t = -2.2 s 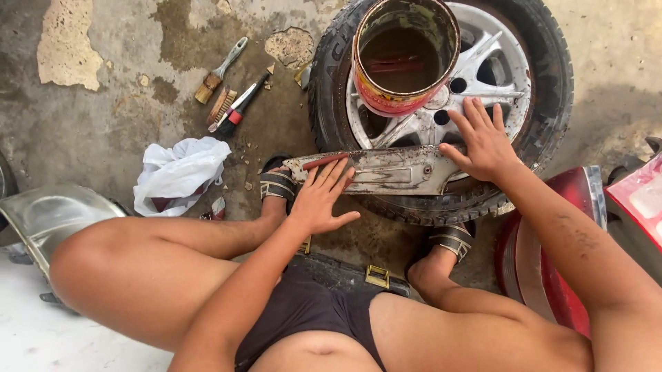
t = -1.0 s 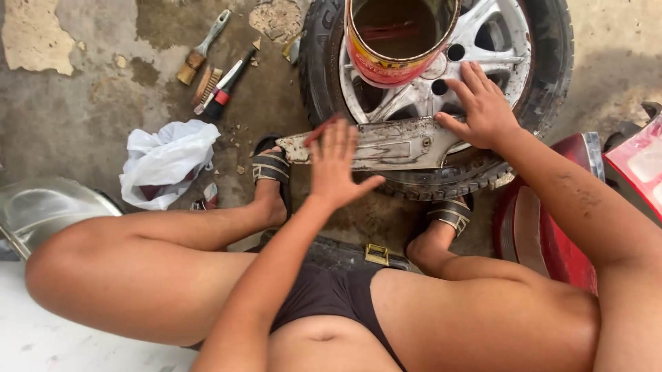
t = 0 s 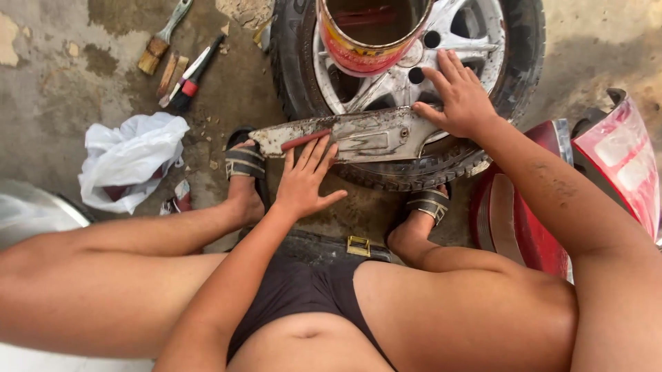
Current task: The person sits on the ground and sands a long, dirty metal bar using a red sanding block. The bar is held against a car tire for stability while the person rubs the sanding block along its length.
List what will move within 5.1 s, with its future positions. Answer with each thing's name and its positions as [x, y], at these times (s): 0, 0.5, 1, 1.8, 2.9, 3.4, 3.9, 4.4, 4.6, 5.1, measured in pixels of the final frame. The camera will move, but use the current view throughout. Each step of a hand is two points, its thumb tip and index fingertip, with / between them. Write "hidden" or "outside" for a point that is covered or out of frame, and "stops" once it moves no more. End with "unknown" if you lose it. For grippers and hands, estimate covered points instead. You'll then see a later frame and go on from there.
red sanding block: [307, 143] [365, 104] [364, 120] [366, 109] [363, 110] [369, 90] [369, 98] [367, 100] [337, 107] [346, 107]
left hand: [346, 192]/[336, 145] [398, 168]/[390, 111] [399, 177]/[387, 124] [411, 157]/[388, 105] [407, 162]/[385, 108] [425, 129]/[396, 87] [418, 141]/[391, 97] [415, 149]/[391, 102] [391, 152]/[363, 107] [402, 161]/[374, 106]

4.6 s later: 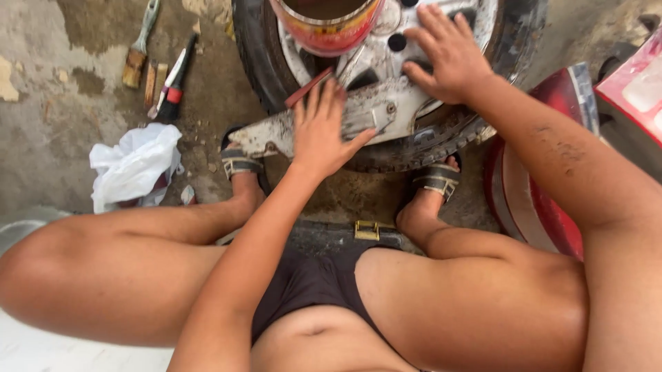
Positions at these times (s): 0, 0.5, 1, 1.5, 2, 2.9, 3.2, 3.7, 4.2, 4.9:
red sanding block: [311, 90] [321, 89] [350, 71] [353, 67] [353, 71] [355, 74] [311, 87] [314, 92] [315, 108] [333, 77]
left hand: [375, 131]/[342, 85] [390, 138]/[354, 82] [413, 121]/[376, 67] [411, 105]/[379, 64] [410, 107]/[378, 68] [426, 107]/[378, 64] [382, 126]/[342, 80] [370, 130]/[339, 86] [360, 159]/[339, 110] [392, 125]/[364, 74]

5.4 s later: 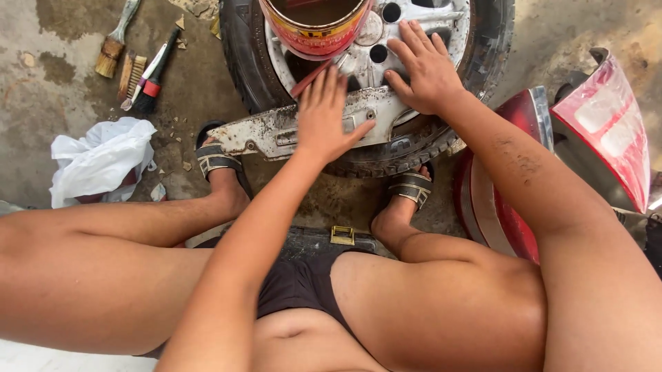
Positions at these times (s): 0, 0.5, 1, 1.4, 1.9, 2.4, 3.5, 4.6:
red sanding block: [313, 80] [320, 82] [313, 88] [268, 98] [293, 94] [335, 90] [359, 80] [295, 98]
left hand: [377, 121]/[343, 71] [386, 125]/[349, 77] [381, 130]/[343, 80] [327, 135]/[289, 94] [351, 138]/[325, 87] [383, 142]/[359, 88] [404, 145]/[383, 82] [354, 156]/[320, 95]

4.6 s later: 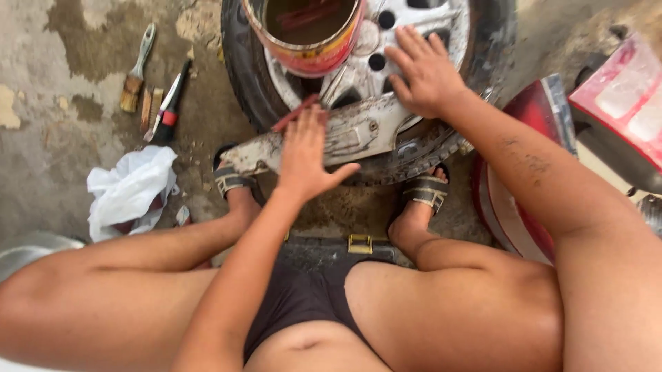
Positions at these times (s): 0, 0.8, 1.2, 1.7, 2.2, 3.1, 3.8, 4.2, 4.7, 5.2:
red sanding block: [298, 114] [361, 91] [300, 108] [276, 115] [275, 117] [286, 114] [265, 126] [345, 98] [350, 94] [301, 116]
left hand: [361, 164]/[322, 108] [417, 141]/[380, 88] [373, 152]/[325, 101] [350, 154]/[301, 106] [342, 158]/[297, 109] [338, 157]/[309, 110] [320, 167]/[282, 125] [395, 149]/[364, 97] [405, 149]/[366, 94] [361, 157]/[326, 109]
right hand: [387, 76]/[383, 45] [390, 77]/[385, 50] [388, 77]/[383, 47] [387, 77]/[382, 48] [392, 79]/[387, 49] [388, 79]/[380, 50] [391, 78]/[384, 51] [390, 79]/[382, 52] [389, 78]/[383, 50] outside

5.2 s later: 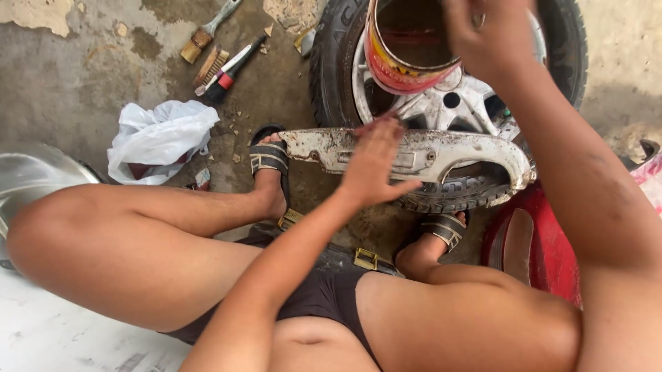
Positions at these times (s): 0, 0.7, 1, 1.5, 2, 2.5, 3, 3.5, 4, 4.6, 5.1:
long dirty white metal bar: [407, 155] [402, 152] [406, 155] [408, 159] [406, 157] [407, 156] [407, 156] [404, 162] [393, 138] [375, 141] [372, 147]
red sanding block: [376, 125] [349, 122] [404, 118] [413, 124] [400, 124] [369, 124] [351, 128] [361, 131] [433, 135] [406, 147] [385, 141]
left hand: [422, 180]/[399, 127] [394, 165]/[370, 122] [431, 172]/[418, 127] [438, 191]/[427, 135] [434, 184]/[421, 128] [411, 184]/[392, 129] [399, 184]/[373, 133] [408, 193]/[386, 140] [466, 208]/[453, 145] [440, 219]/[423, 152] [420, 209]/[402, 143]
right hand: outside/[460, 9] [388, 0]/[386, 13] [385, 66]/[393, 100] [448, 124]/[456, 116] [463, 133]/[472, 116] [456, 138]/[465, 124] [433, 168]/[460, 134] [438, 185]/[472, 159] [447, 169]/[477, 162] [413, 183]/[434, 176] [414, 188]/[435, 185]

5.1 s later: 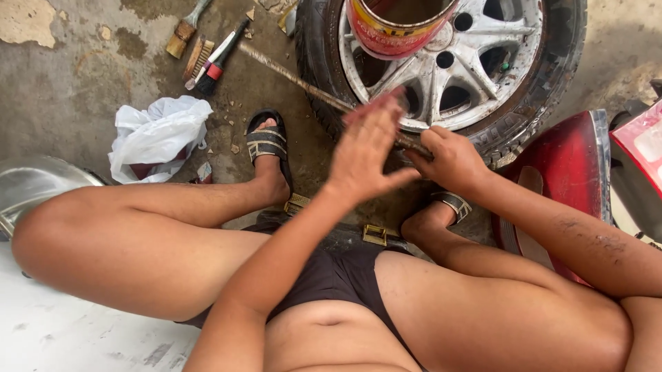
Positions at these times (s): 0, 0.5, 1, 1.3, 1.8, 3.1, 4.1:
red sanding block: [374, 107] [332, 82] [343, 85] [307, 69] [346, 91] [366, 113] [389, 130]
left hand: [417, 173]/[392, 108] [398, 145]/[363, 88] [411, 153]/[383, 92] [379, 128]/[345, 74] [406, 158]/[374, 95] [412, 167]/[388, 104] [425, 192]/[405, 126]

